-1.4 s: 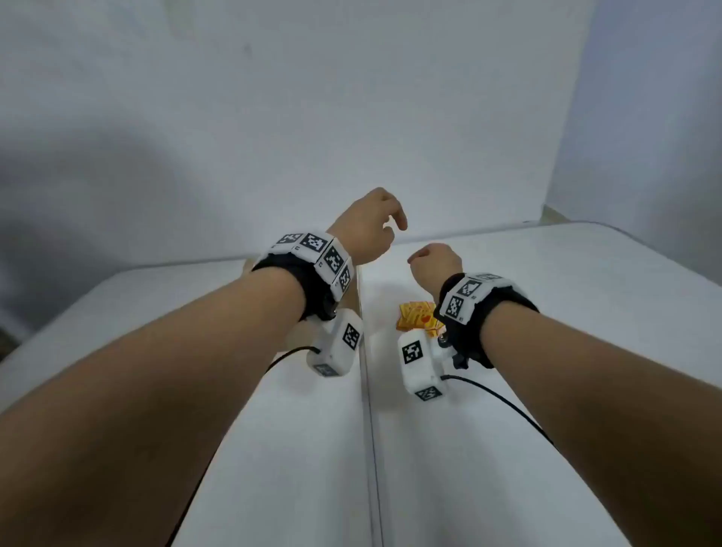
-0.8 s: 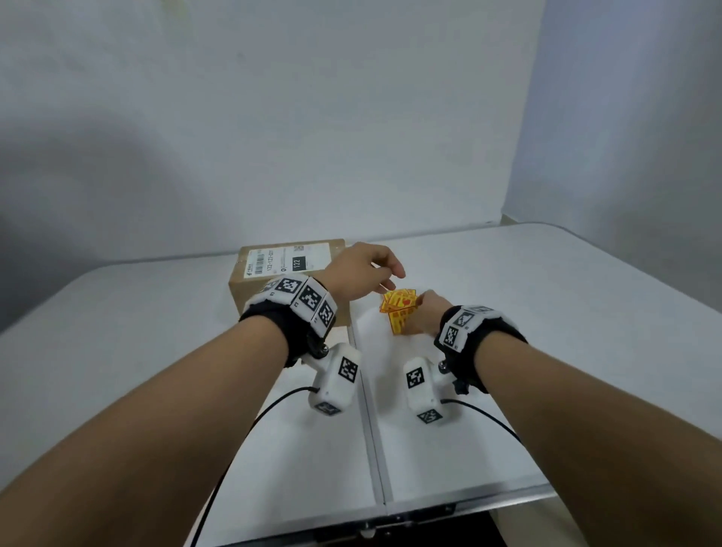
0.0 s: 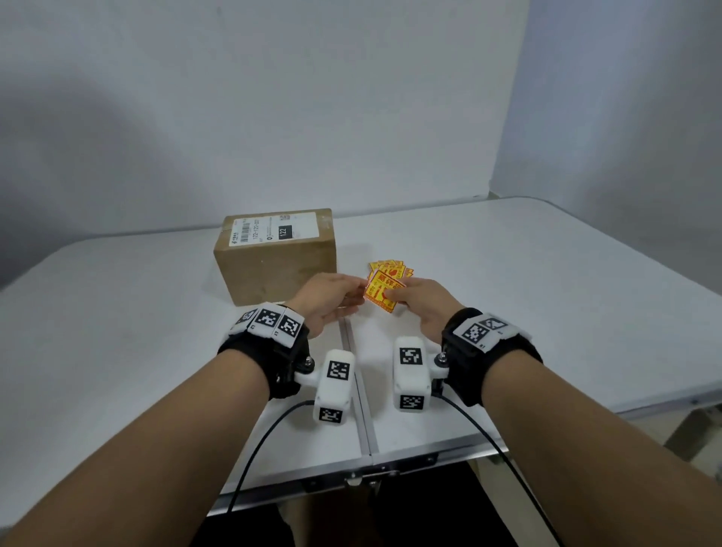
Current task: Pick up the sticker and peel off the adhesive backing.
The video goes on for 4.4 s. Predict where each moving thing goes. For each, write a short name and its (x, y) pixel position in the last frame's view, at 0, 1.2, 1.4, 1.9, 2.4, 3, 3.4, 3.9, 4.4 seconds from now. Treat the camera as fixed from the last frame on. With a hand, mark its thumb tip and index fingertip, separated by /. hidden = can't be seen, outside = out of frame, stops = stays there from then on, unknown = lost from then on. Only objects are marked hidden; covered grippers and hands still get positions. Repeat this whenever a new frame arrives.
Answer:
yellow and red fragile sticker: (381, 292) (375, 299) (376, 291) (358, 284) (363, 289) (364, 288) (362, 286) (361, 287) (354, 290)
left hand: (361, 281)/(370, 285) (356, 298)/(358, 305) (353, 295)/(358, 300) (355, 281)/(360, 287) (362, 281)/(365, 285) (362, 281)/(363, 286) (360, 278)/(362, 284) (359, 280)/(361, 285) (356, 279)/(356, 285)
right hand: (383, 295)/(385, 288) (379, 298)/(382, 289) (391, 286)/(390, 266) (366, 280)/(359, 279) (367, 283)/(363, 284) (370, 283)/(364, 283) (369, 281)/(361, 283) (368, 281)/(360, 283) (359, 275)/(356, 280)

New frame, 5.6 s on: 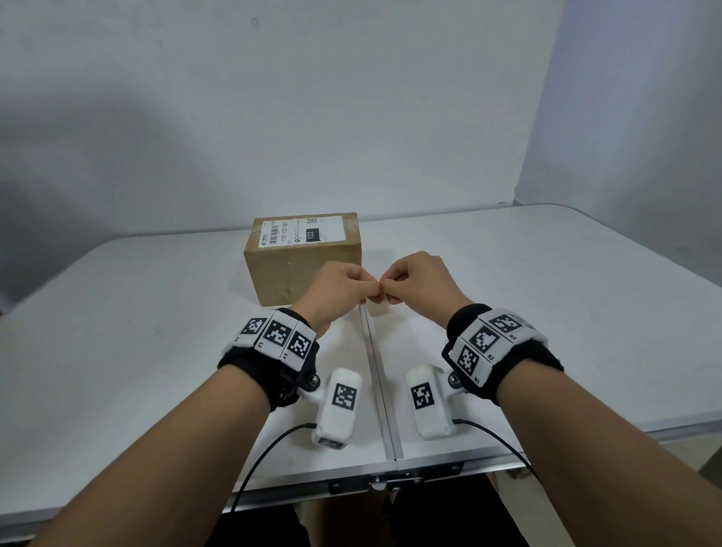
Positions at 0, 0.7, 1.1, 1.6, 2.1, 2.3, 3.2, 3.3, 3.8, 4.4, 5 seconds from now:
yellow and red fragile sticker: (379, 302) (382, 300) (384, 296) (386, 296) (391, 287) (391, 284) (399, 296) (400, 297) (395, 292) (398, 283) (396, 284)
left hand: (378, 290)/(381, 294) (379, 285)/(380, 291) (382, 285)/(382, 290) (385, 287)/(385, 291) (384, 284)/(385, 290) (391, 267)/(386, 285) (392, 284)/(385, 287) (390, 287)/(385, 287) (396, 265)/(393, 279) (385, 271)/(385, 274) (389, 263)/(387, 270)
right hand: (390, 284)/(382, 292) (390, 285)/(383, 291) (391, 281)/(384, 288) (390, 284)/(387, 289) (399, 283)/(396, 288) (397, 282)/(398, 288) (394, 277)/(393, 284) (395, 278)/(395, 285) (400, 278)/(391, 285) (403, 280)/(395, 277) (398, 258)/(388, 277)

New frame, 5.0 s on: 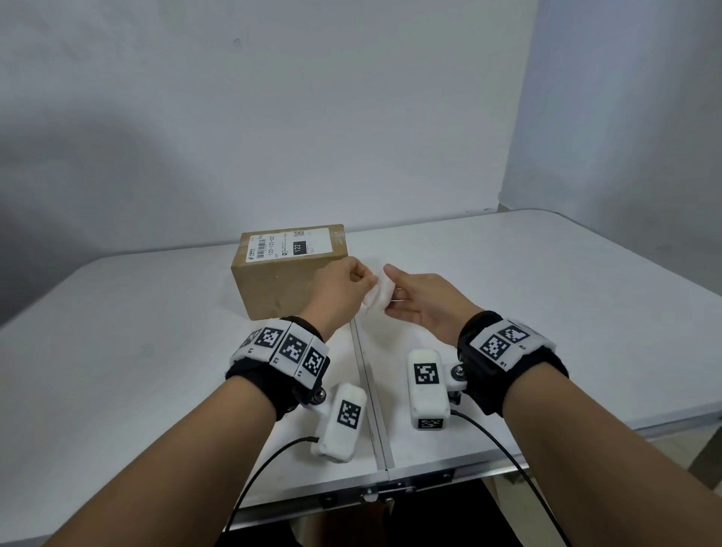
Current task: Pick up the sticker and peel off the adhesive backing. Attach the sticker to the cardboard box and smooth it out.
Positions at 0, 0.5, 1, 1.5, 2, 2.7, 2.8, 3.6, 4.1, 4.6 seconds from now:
yellow and red fragile sticker: (382, 293) (384, 299) (385, 289) (388, 290) (389, 285) (390, 287) (389, 287) (432, 283) (444, 278) (401, 271)
white sticker backing paper: (371, 294) (372, 298) (365, 284) (366, 284) (363, 279) (365, 290) (363, 291) (380, 272) (417, 289) hidden
left hand: (376, 273)/(374, 280) (384, 273)/(380, 285) (360, 268)/(362, 279) (354, 269)/(358, 278) (346, 267)/(351, 275) (366, 275)/(362, 284) (361, 276)/(358, 284) (379, 272)/(387, 271) (403, 275)/(412, 267) (391, 270)/(396, 261)
right hand: (384, 268)/(375, 287) (390, 278)/(384, 288) (394, 279)/(385, 288) (398, 284)/(391, 290) (401, 281)/(394, 284) (400, 275)/(396, 284) (401, 277)/(395, 283) (442, 276)/(435, 278) (458, 273)/(452, 274) (411, 261)/(405, 266)

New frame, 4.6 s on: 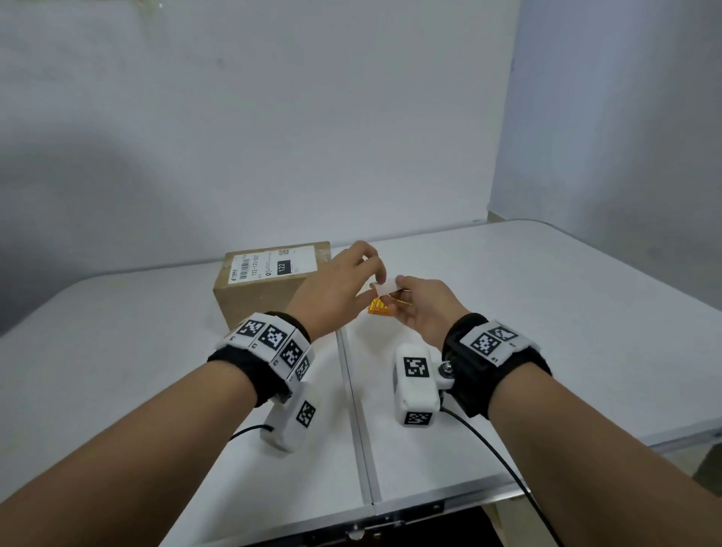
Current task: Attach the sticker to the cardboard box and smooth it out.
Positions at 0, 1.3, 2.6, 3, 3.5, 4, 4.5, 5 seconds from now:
yellow and red fragile sticker: (387, 290) (280, 309) (278, 296) (278, 295) (276, 292) (278, 291) (280, 293) (284, 291)
left hand: (376, 289)/(381, 280) (263, 311)/(267, 309) (252, 285)/(265, 270) (255, 284)/(265, 271) (263, 286)/(268, 272) (263, 286)/(268, 271) (263, 287)/(269, 273) (283, 278)/(268, 270)
right hand: (397, 279)/(391, 285) (289, 293)/(286, 294) (283, 287)/(285, 285) (284, 286)/(286, 285) (285, 285)/(287, 284) (291, 284)/(292, 280) (281, 283)/(287, 267) (296, 276)/(285, 268)

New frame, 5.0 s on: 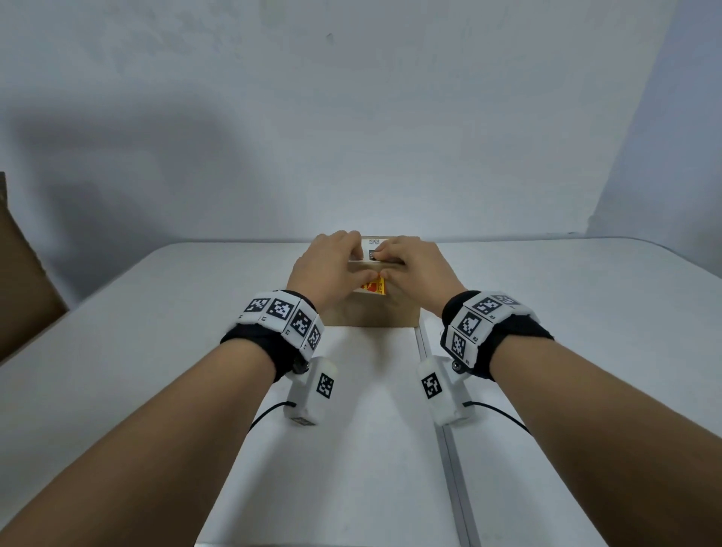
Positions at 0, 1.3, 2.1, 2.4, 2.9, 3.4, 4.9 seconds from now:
yellow and red fragile sticker: (372, 285) (369, 287) (370, 285) (369, 284) (370, 286) (370, 283) (368, 225)
cardboard box with shipping label: (369, 283) (369, 283) (369, 283) (369, 283) (369, 283) (369, 283) (368, 254)
left hand: (374, 271)/(358, 261) (354, 276)/(355, 262) (355, 292)/(367, 247) (355, 287)/(367, 247) (362, 270)/(367, 253) (361, 280)/(365, 251) (358, 259)/(356, 232)
right hand: (387, 271)/(375, 261) (377, 297)/(378, 259) (382, 296)/(380, 251) (376, 292)/(378, 252) (384, 283)/(377, 253) (376, 277)/(378, 248) (393, 239)/(410, 228)

